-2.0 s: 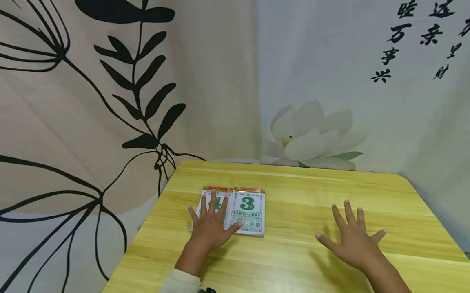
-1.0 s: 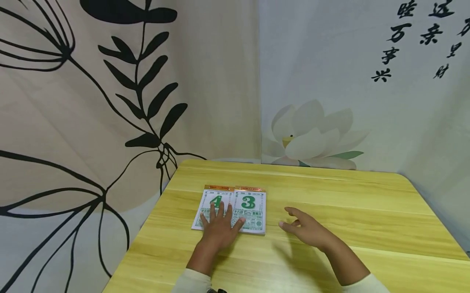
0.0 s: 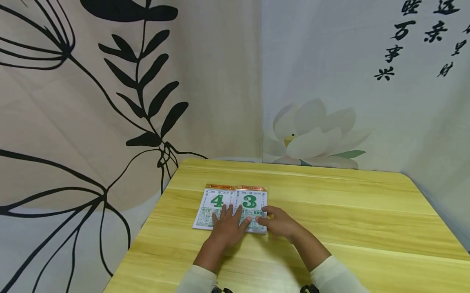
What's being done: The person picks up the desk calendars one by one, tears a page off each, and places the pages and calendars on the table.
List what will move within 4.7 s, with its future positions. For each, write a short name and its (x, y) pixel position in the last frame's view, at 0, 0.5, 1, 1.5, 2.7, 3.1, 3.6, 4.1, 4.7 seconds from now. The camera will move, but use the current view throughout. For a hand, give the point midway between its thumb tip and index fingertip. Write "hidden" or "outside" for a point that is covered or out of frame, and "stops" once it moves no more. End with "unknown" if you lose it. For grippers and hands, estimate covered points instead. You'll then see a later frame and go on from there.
tear-off desk calendar: (250, 209) (251, 209) (251, 210) (251, 209) (263, 215) (267, 217) (271, 220) (274, 219) (275, 216)
calendar page with green 3: (250, 211) (251, 211) (251, 211) (251, 209) (263, 216) (267, 218) (271, 220) (274, 220) (275, 217)
right hand: (254, 213) (254, 210) (254, 207) (254, 204) (265, 211) (270, 212) (274, 214) (278, 216) (272, 220)

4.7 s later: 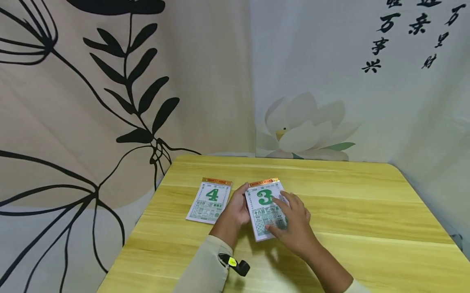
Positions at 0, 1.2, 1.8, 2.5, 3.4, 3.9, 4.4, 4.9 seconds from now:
calendar page with green 3: (267, 210) (271, 207) (274, 202) (274, 200) (272, 204) (268, 202) stops

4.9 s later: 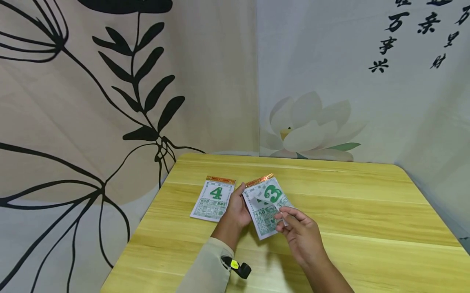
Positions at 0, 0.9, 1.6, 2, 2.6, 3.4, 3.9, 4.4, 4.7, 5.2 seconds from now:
tear-off desk calendar: (268, 208) (270, 210) (282, 216) (296, 221) (314, 227) (315, 224) (314, 222) (313, 220) stops
calendar page with green 3: (275, 199) (293, 204) (312, 204) (331, 203) (354, 204) (357, 211) (356, 215) (351, 222) (354, 226) (359, 224)
left hand: (246, 182) (248, 184) (261, 187) (275, 191) (298, 203) (299, 202) (298, 203) (297, 202) (295, 199) (298, 196)
right hand: (276, 210) (295, 206) (319, 201) (340, 198) (360, 196) (346, 218) (339, 224) (331, 235) (328, 237) (334, 231)

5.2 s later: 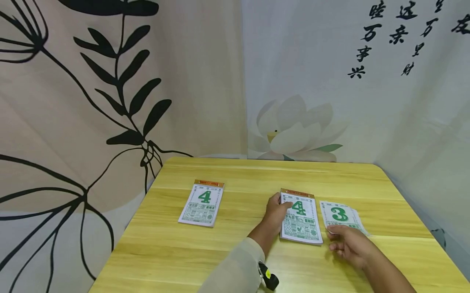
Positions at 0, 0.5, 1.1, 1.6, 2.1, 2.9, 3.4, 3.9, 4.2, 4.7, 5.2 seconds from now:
tear-off desk calendar: (201, 203) (201, 203) (201, 203) (201, 203) (201, 203) (201, 203) (205, 204) (207, 205) (213, 205) (215, 207) (217, 205)
calendar page with green 4: (201, 205) (201, 205) (201, 205) (201, 205) (201, 205) (201, 205) (205, 205) (207, 206) (213, 207) (215, 208) (217, 207)
left hand: (285, 196) (284, 196) (275, 194) (261, 190) (241, 189) (206, 193) (196, 198) (196, 199) (200, 200) stops
right hand: (320, 229) (322, 227) (315, 226) (302, 219) (298, 214) (271, 203) (247, 201) (226, 203) (220, 206) stops

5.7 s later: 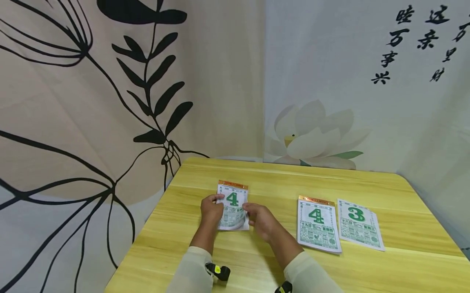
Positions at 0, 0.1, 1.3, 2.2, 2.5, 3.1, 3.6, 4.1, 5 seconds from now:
tear-off desk calendar: (233, 206) (233, 206) (242, 203) (257, 209) (263, 208) (268, 205) (272, 209) stops
calendar page with green 4: (233, 207) (233, 207) (242, 205) (257, 210) (263, 209) (268, 207) (272, 210) (274, 209) (276, 208)
left hand: (218, 202) (219, 201) (224, 189) (241, 184) (245, 182) (250, 179) (255, 183) stops
right hand: (238, 207) (238, 206) (247, 203) (260, 208) (267, 206) (264, 209) (255, 221) (257, 223) (266, 218)

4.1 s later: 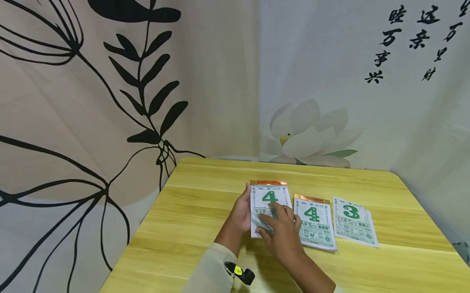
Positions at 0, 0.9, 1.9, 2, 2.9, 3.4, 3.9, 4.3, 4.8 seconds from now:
calendar page with green 4: (270, 208) (272, 207) (273, 204) (273, 204) (272, 203) (272, 202) (272, 200) (272, 198) (273, 195)
right hand: (253, 222) (262, 217) (255, 219) (253, 220) (260, 210) (263, 209) (268, 208) (273, 207) (284, 204)

